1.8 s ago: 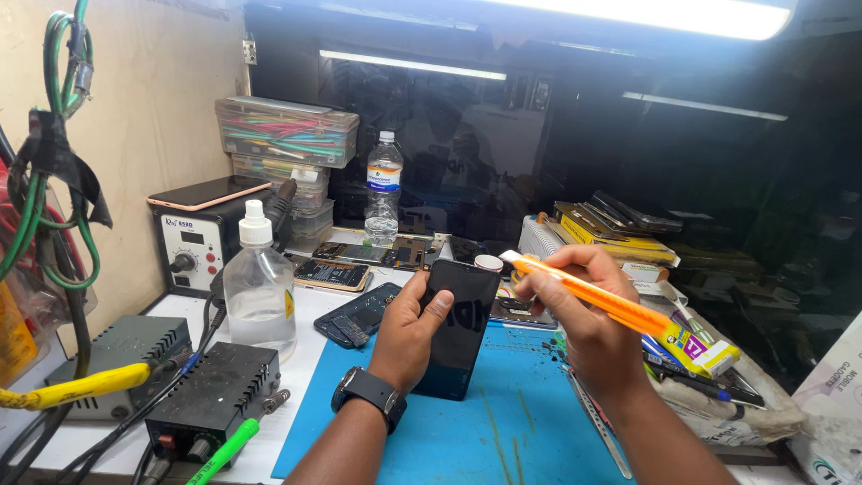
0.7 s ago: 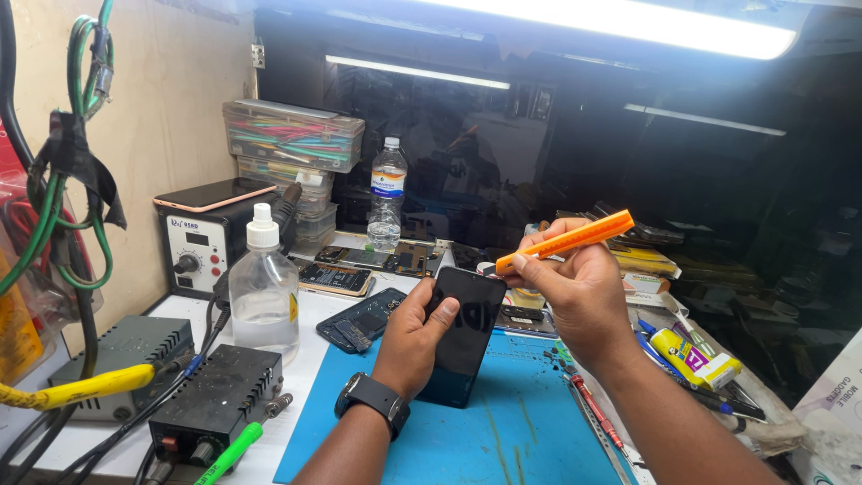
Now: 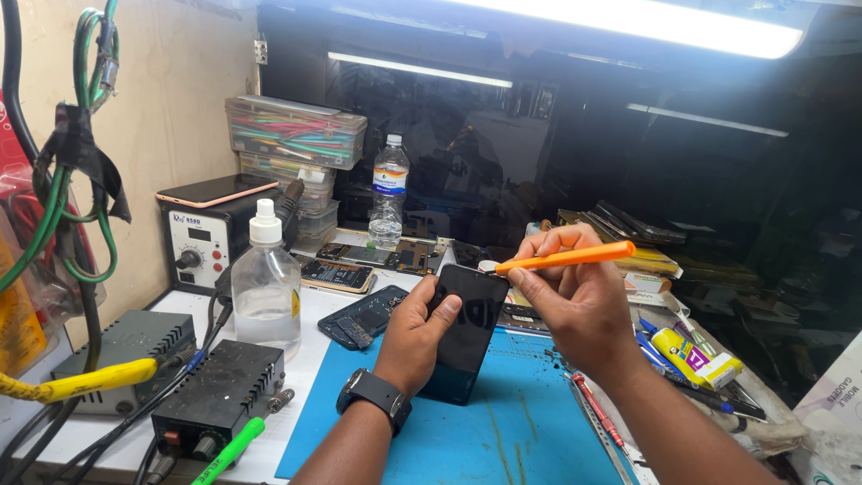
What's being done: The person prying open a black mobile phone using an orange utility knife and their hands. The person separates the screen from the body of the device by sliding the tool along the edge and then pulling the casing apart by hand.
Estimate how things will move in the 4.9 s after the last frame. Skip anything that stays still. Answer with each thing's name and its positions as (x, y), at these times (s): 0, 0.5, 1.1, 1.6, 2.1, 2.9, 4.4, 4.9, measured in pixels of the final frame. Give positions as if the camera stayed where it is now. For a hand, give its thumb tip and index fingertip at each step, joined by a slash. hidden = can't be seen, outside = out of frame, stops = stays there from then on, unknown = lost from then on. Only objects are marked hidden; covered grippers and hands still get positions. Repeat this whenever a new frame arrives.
orange utility knife: (563, 259) (564, 242) (565, 238) (567, 240) (549, 236) (544, 235) (558, 285) (584, 294)
left hand: (459, 295)/(466, 298) (455, 295)/(467, 289) (458, 297)/(470, 289) (459, 297)/(468, 290) (462, 304)/(446, 266) (469, 311)/(459, 278) (472, 290)/(474, 281) (474, 292)/(480, 276)
right hand: (515, 278)/(539, 255) (521, 257)/(540, 236) (525, 251)/(539, 237) (527, 252)/(533, 242) (504, 250)/(516, 249) (499, 254)/(511, 249) (512, 291)/(531, 281) (536, 305)/(544, 288)

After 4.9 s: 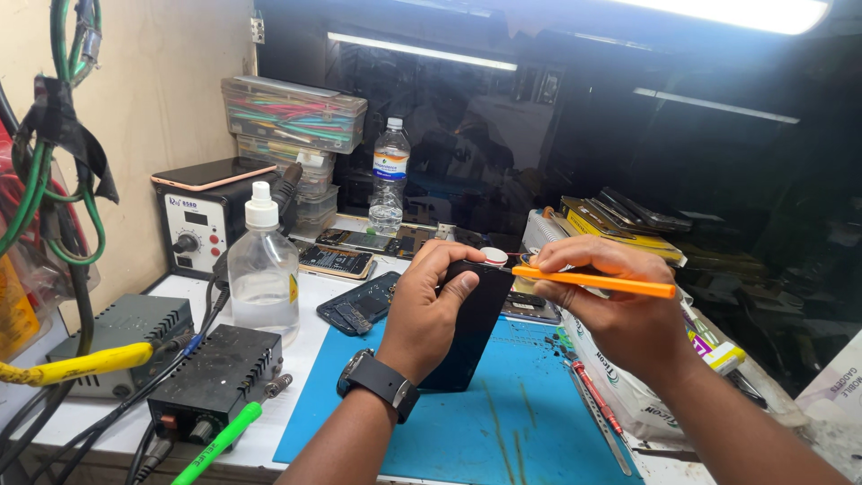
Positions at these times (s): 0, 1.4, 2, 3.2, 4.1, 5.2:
black mobile phone: (469, 326) (478, 329) (475, 329) (460, 324) (455, 323) (451, 322)
orange utility knife: (590, 280) (609, 294) (608, 285) (653, 268) (579, 380) (559, 377)
left hand: (476, 277)/(482, 262) (481, 271)/(497, 271) (471, 266)/(490, 268) (451, 259)/(465, 257) (423, 265)/(426, 254) (413, 265)/(419, 256)
right hand: (540, 292)/(548, 274) (549, 308)/(561, 288) (552, 299)/(558, 278) (599, 281)/(591, 268) (550, 363)/(530, 350) (525, 374)/(524, 355)

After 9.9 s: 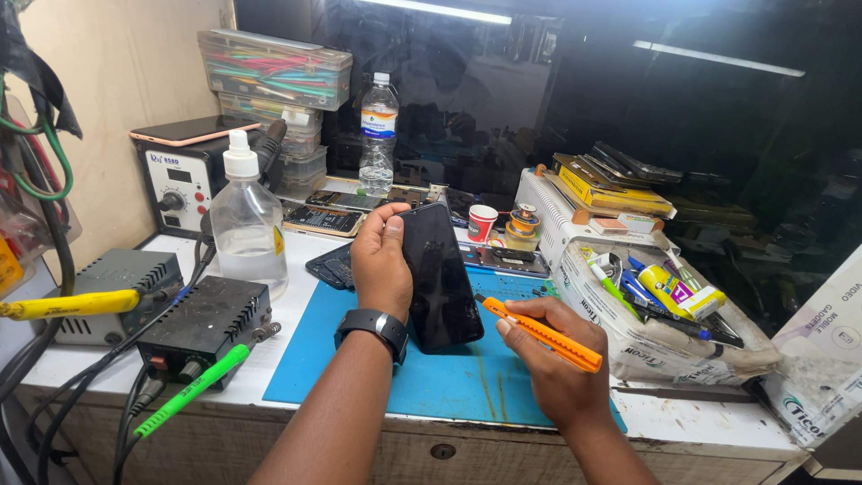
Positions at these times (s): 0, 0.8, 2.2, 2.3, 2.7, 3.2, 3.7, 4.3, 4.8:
orange utility knife: (540, 333) (543, 332) (539, 340) (536, 343) (549, 330) (556, 327) (553, 324) (552, 320) (549, 337)
right hand: (504, 325)/(509, 313) (506, 325)/(510, 314) (504, 331)/(512, 322) (500, 333)/(509, 322) (517, 322)/(516, 316) (527, 317)/(519, 310) (526, 316)/(517, 308) (531, 315)/(518, 307) (513, 333)/(513, 321)

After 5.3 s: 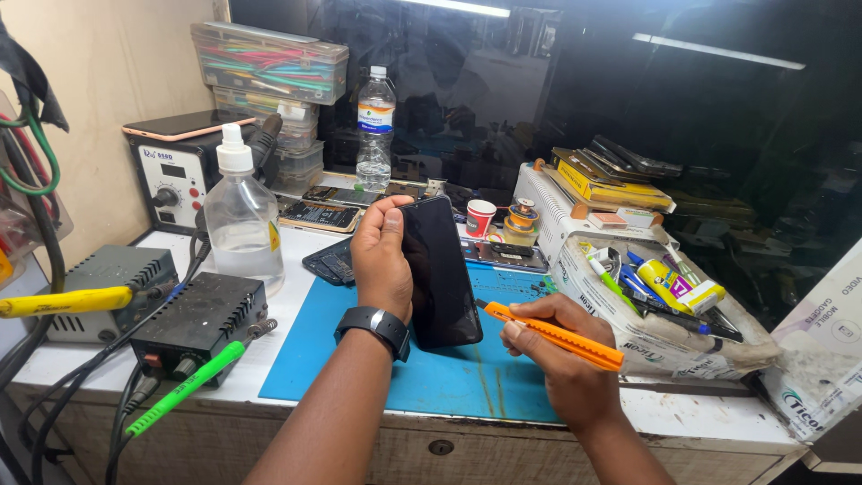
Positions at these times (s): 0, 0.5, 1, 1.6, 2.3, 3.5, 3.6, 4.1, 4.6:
black mobile phone: (438, 272) (437, 273) (437, 275) (436, 274) (434, 273) (457, 258) (462, 248) stops
orange utility knife: (551, 334) (551, 328) (552, 325) (548, 319) (542, 320) (542, 312) (545, 296) (539, 297) (536, 298)
left hand: (396, 206)/(414, 200) (393, 207)/(412, 201) (395, 207)/(412, 201) (398, 206)/(413, 203) (408, 205)/(403, 197) (463, 287)/(463, 180) (466, 281)/(466, 177) (462, 278)/(451, 172) (464, 278)/(458, 171)
right hand: (512, 329)/(512, 318) (516, 319)/(513, 312) (529, 318)/(516, 312) (528, 315)/(515, 307) (523, 318)/(511, 309) (517, 309)/(510, 303) (520, 294)/(512, 289) (512, 292)/(505, 287) (509, 294)/(504, 288)

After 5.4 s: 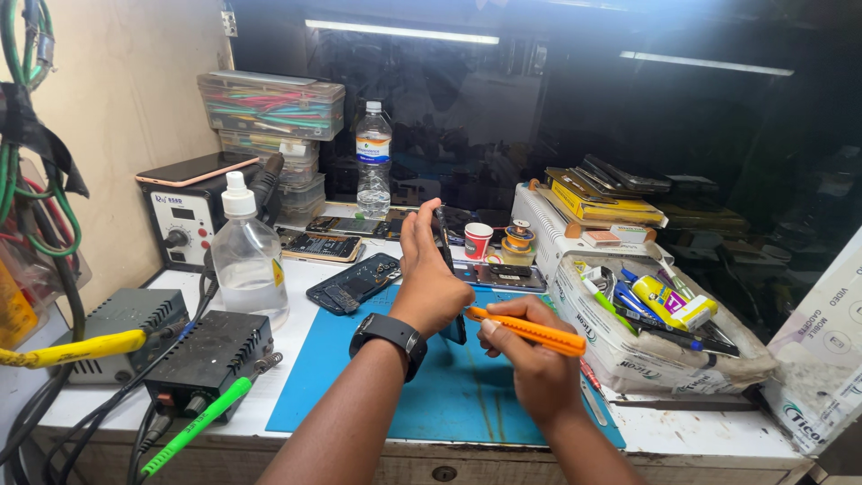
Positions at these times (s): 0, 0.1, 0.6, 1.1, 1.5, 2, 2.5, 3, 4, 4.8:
black mobile phone: (447, 267) (447, 264) (429, 258) (430, 259) (430, 258) (429, 259) (429, 259) (431, 258) (434, 259) (425, 257)
orange utility knife: (523, 329) (520, 336) (492, 350) (490, 350) (489, 350) (489, 349) (490, 348) (488, 350) (522, 316) (497, 346)
left hand: (464, 292)/(435, 196) (462, 290)/(431, 196) (455, 281)/(400, 197) (453, 280)/(395, 199) (454, 280)/(395, 200) (453, 280)/(393, 200) (455, 280)/(393, 200) (455, 277)/(394, 198) (458, 276)/(407, 198) (447, 277)/(393, 202)
right hand: (491, 323)/(489, 317) (483, 329)/(488, 322) (466, 334)/(473, 321) (464, 334)/(470, 322) (464, 336)/(469, 322) (465, 335)/(470, 321) (464, 335)/(470, 322) (465, 334)/(472, 323) (498, 307)/(492, 306) (462, 334)/(468, 324)

